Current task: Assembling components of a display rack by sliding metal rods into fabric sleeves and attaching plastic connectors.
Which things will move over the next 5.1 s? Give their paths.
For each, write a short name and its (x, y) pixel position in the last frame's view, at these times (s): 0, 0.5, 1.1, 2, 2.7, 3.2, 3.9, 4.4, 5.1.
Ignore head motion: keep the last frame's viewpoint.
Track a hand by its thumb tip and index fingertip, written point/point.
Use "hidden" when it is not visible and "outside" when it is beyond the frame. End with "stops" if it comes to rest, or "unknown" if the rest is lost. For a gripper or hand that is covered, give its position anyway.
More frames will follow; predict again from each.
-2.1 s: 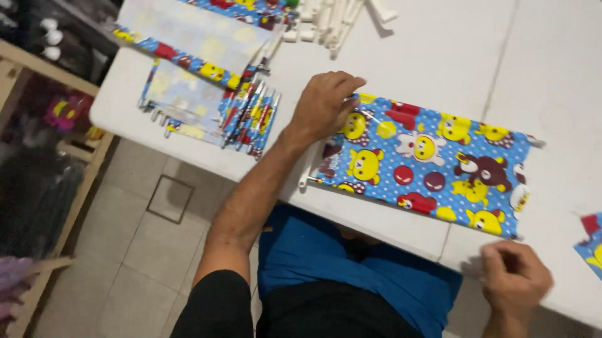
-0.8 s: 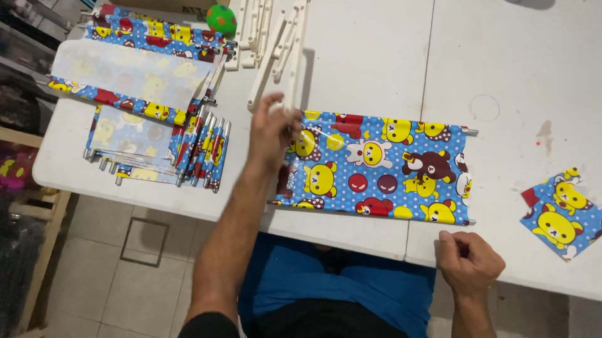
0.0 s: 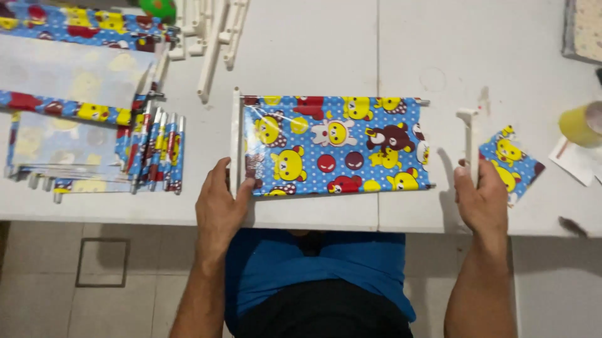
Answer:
blue cartoon fabric panel with metal rods: (336, 146) (325, 162) (323, 156) (307, 151) (317, 150) (320, 149) (320, 154) (324, 148) (311, 144)
white plastic connector bar: (236, 141) (232, 132) (223, 139) (223, 139) (223, 139) (223, 139) (217, 144) (227, 141) (213, 139)
white plastic connector bar: (472, 155) (472, 146) (431, 113) (456, 155) (446, 166) (441, 164) (440, 161) (426, 154) (424, 144)
left hand: (250, 180)/(227, 160) (219, 171)/(216, 150) (291, 143)/(287, 124) (407, 116)/(400, 113) (418, 112)/(416, 114) (417, 111)/(416, 116) (425, 107)/(423, 118) (425, 191)/(421, 184) (414, 197)/(409, 191)
right hand: (462, 169)/(461, 168) (447, 155)/(457, 149) (420, 122)/(425, 121) (445, 136)/(448, 105) (434, 135)/(433, 105) (433, 129)/(433, 104) (438, 126)/(439, 101) (421, 129)/(439, 102) (413, 207)/(433, 187)

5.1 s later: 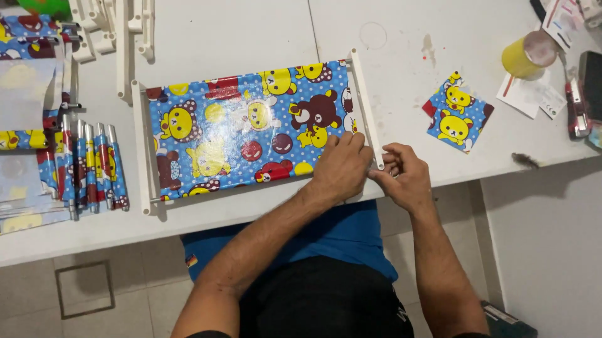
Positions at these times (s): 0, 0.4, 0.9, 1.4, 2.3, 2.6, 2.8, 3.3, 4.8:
blue cartoon fabric panel with metal rods: (256, 130) (255, 130) (256, 143) (257, 143) (252, 142) (252, 143) (255, 141) (260, 143) (258, 156)
white plastic connector bar: (142, 147) (145, 154) (147, 178) (147, 178) (142, 177) (143, 178) (148, 182) (154, 185) (165, 212)
right hand: (370, 173)/(386, 150) (367, 170)/(381, 151) (368, 168)/(379, 153) (372, 164)/(380, 149) (371, 162)/(383, 144) (372, 160)/(381, 149) (372, 159)/(380, 149) (373, 161)/(379, 150) (377, 159)/(381, 149)

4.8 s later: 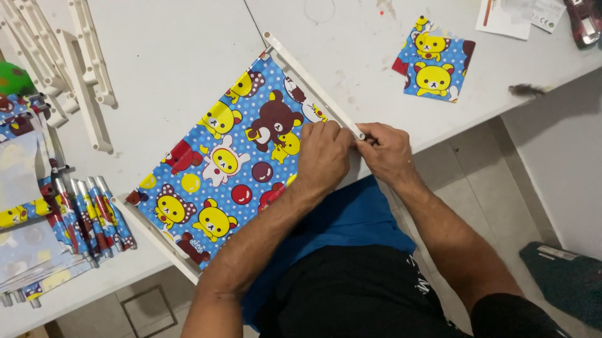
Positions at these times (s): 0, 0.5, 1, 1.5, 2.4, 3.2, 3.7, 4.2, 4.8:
blue cartoon fabric panel with metal rods: (230, 167) (232, 168) (229, 155) (256, 133) (239, 149) (238, 171) (220, 266) (264, 273) (240, 185)
white plastic connector bar: (160, 242) (160, 241) (144, 217) (147, 175) (128, 203) (82, 257) outside outside outside
white plastic connector bar: (314, 86) (315, 88) (316, 86) (355, 95) (344, 94) (403, 85) (416, 130) (431, 179) (382, 47)
left hand: (350, 136)/(345, 141) (348, 137)/(343, 141) (352, 142)/(349, 141) (354, 167)/(365, 159) (133, 255)/(131, 198) outside outside/(67, 331) outside outside
right hand: (351, 137)/(353, 126) (354, 135)/(352, 127) (350, 145)/(350, 136) (373, 151)/(378, 140) (360, 129)/(331, 70) (427, 61)/(391, 29) unknown

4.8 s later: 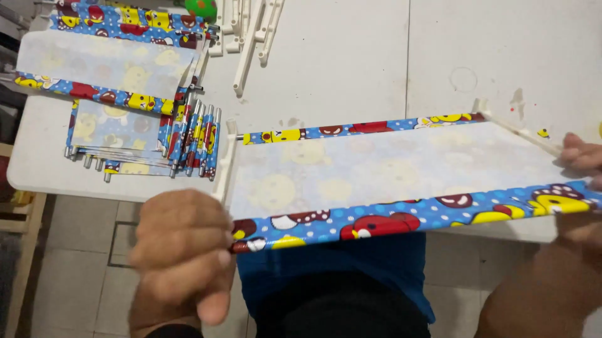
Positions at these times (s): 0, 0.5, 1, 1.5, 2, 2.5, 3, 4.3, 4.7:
blue cartoon fabric panel with metal rods: (390, 177) (397, 138) (375, 195) (384, 180) (378, 196) (382, 222) (377, 193) (376, 222) (380, 241)
white plastic connector bar: (226, 174) (241, 140) (234, 186) (206, 171) (183, 182) (193, 216) (213, 189) (182, 213) (198, 236)
white plastic connector bar: (527, 136) (558, 135) (512, 206) (548, 196) (556, 237) (560, 255) (539, 203) (521, 243) (523, 257)
left hand: (219, 322)/(223, 261) (253, 191)/(219, 122) (242, 225)/(247, 174) (225, 204)/(250, 191) (204, 213)/(237, 168) (217, 242)/(244, 196) (236, 223)/(259, 187) (149, 237)/(193, 204) (112, 207)/(229, 210)
right hand: (568, 202)/(587, 183) (521, 214)/(550, 219) (507, 209)/(494, 215) (576, 214)/(527, 146) (524, 233)/(506, 207) (521, 260)/(514, 211) (529, 244)/(495, 176) (544, 237)/(556, 209) (586, 231)/(531, 212)

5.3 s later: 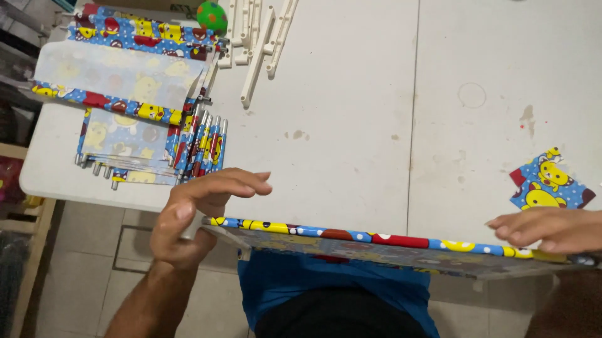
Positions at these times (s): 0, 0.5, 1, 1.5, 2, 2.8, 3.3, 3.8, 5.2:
blue cartoon fabric panel with metal rods: (376, 247) (431, 142) (387, 83) (390, 41) (395, 44) (403, 36) stops
white plastic connector bar: (214, 233) (261, 254) (355, 205) (377, 123) (389, 122) (398, 115) stops
white plastic connector bar: (527, 272) hidden hidden hidden hidden hidden outside stops
second blue cartoon fabric panel with metal rods: (118, 80) (118, 80) (118, 80) (118, 80) (118, 80) (118, 80) (118, 80) (124, 75) (91, 86)
left hand: (215, 226)/(248, 197) (250, 322)/(272, 268) (407, 249)/(400, 227) (356, 207)/(353, 197) (354, 208)/(353, 198) (345, 201)/(322, 175) (216, 117)/(189, 95) (196, 97)/(188, 93) (133, 73)/(139, 60)
right hand: (546, 250)/(525, 234) outside/(584, 182) (421, 170)/(420, 151) (423, 86)/(424, 71) (435, 95)/(445, 72) (457, 109)/(476, 94) (409, 214)/(417, 192) (407, 212)/(417, 192) (239, 124)/(232, 92)

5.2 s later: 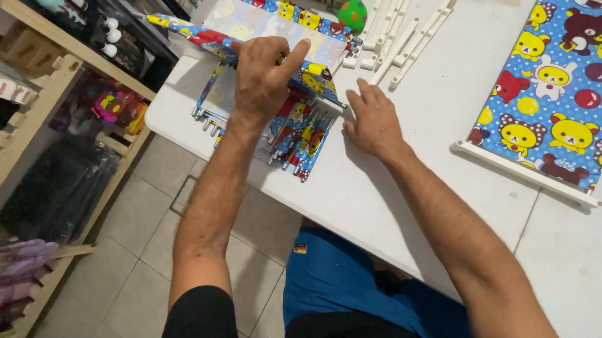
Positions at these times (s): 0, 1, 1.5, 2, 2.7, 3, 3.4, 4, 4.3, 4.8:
second blue cartoon fabric panel with metal rods: (254, 56) (298, 193) (391, 236) (452, 225) (436, 216) (441, 219) (454, 217) (461, 209) (437, 211) (448, 214)
white plastic connector bar: (395, 53) (409, 110) (448, 182) outside outside outside (568, 276) (558, 282) (555, 281) (555, 287)
left hand: (288, 54)/(302, 44) (392, 194)/(429, 173) (476, 258)/(527, 267) (526, 214)/(558, 213) (519, 211)/(525, 206) (529, 216)/(535, 210) (544, 207)/(546, 204) (538, 220)/(534, 214) (509, 235)/(514, 230) (405, 121)/(388, 93)
right hand: (347, 126)/(352, 95) (386, 184)/(405, 143) (475, 230)/(479, 213) (597, 271)/(588, 256) outside/(591, 239) outside/(594, 243) (579, 264)/(575, 237) (559, 256)/(587, 238) (548, 245)/(575, 233) (547, 249)/(570, 233)

